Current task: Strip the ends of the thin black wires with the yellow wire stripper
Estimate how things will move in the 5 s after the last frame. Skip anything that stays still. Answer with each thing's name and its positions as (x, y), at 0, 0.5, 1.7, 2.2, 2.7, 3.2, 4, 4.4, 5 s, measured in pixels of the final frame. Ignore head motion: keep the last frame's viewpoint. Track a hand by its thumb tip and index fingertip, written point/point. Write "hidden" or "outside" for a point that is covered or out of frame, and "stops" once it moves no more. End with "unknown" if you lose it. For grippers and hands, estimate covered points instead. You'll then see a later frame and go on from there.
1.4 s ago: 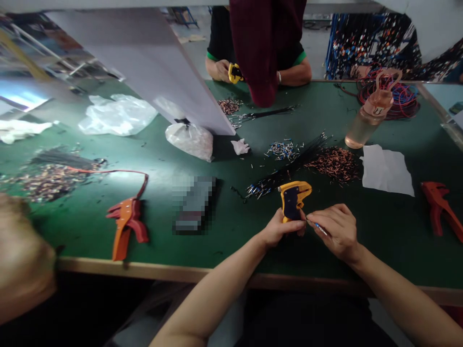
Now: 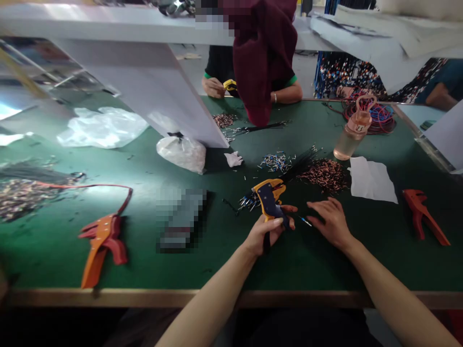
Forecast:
yellow and navy wire stripper: (268, 200) (279, 205) (293, 217) (293, 219) (292, 221) (283, 210) (282, 211) (268, 202) (271, 202)
short black wire with blue and white tips: (305, 221) (316, 219) (327, 206) (322, 206) (323, 205) (330, 202) (323, 219) (354, 189) (322, 206)
left hand: (281, 221)/(291, 209) (288, 228)/(299, 214) (296, 247)/(310, 232) (298, 246)/(308, 235) (300, 247)/(304, 242) (291, 234)/(298, 228) (290, 234)/(303, 214) (280, 225)/(291, 207) (283, 230)/(291, 205)
right hand: (309, 213)/(305, 204) (311, 217)/(308, 219) (323, 204)/(322, 210) (319, 205)/(319, 212) (320, 205)/(321, 212) (324, 202)/(324, 209) (315, 216)/(312, 219) (343, 183)/(340, 186) (312, 204)/(310, 210)

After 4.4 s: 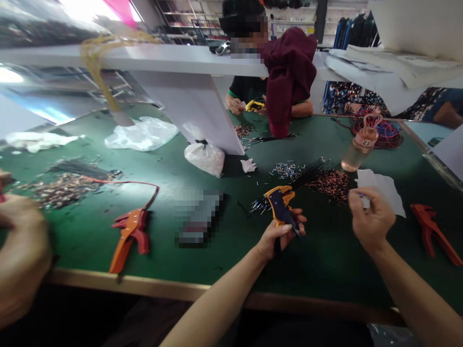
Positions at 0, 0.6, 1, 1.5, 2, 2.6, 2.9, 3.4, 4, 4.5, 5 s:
yellow and navy wire stripper: (280, 205) (282, 206) (292, 213) (292, 214) (286, 209) (291, 212) (290, 213) (289, 213) (277, 206) (292, 217) (294, 219)
short black wire with blue and white tips: (361, 197) (331, 212) (314, 225) (332, 219) (322, 223) (309, 228) (310, 229) (315, 228) (316, 197) (318, 204) (315, 209)
left hand: (290, 228)/(300, 212) (292, 232)/(301, 210) (302, 242)/(310, 221) (302, 240)/(308, 223) (298, 235)/(301, 221) (303, 238)/(305, 226) (304, 236)/(303, 233) (302, 231)/(299, 233) (288, 229)/(297, 218) (300, 243)/(308, 231) (301, 246)/(309, 235)
right hand: (350, 191)/(348, 193) (321, 209)/(319, 215) (310, 222)/(306, 226) (330, 214)/(327, 216) (371, 201)/(369, 205) (303, 224)/(301, 228) (303, 224)/(301, 228) (309, 224)/(307, 229) (306, 201)/(307, 207) (311, 204)/(313, 209) (312, 205)/(311, 211)

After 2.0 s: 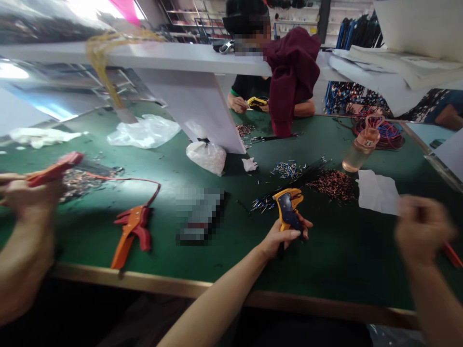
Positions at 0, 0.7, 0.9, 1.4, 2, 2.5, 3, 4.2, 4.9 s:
yellow and navy wire stripper: (287, 208) (292, 212) (291, 213) (290, 212) (278, 205) (293, 216) (295, 219) (284, 208) (284, 206)
short black wire with blue and white tips: (323, 223) (309, 227) (310, 228) (315, 227) (317, 197) (319, 204) (316, 209) (312, 208) (312, 211)
left hand: (298, 235)/(302, 221) (303, 238)/(305, 226) (304, 236)/(303, 232) (303, 230)/(299, 233) (288, 228)/(297, 218) (301, 242)/(308, 230) (301, 245)/(309, 235) (296, 228)/(302, 213) (295, 225)/(301, 210)
right hand: (372, 202)/(370, 206) (304, 223)/(302, 227) (304, 224)/(302, 227) (309, 223)/(307, 229) (307, 201)/(308, 206) (312, 204)/(313, 209) (312, 204)/(312, 211) (307, 207)/(309, 211) (305, 211)/(304, 213)

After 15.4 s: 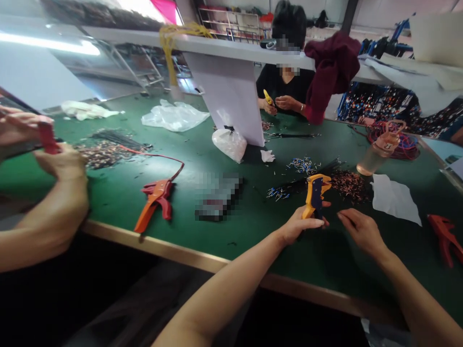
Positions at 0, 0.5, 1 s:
left hand: (324, 225)/(329, 205) (326, 231)/(334, 214) (322, 224)/(330, 211)

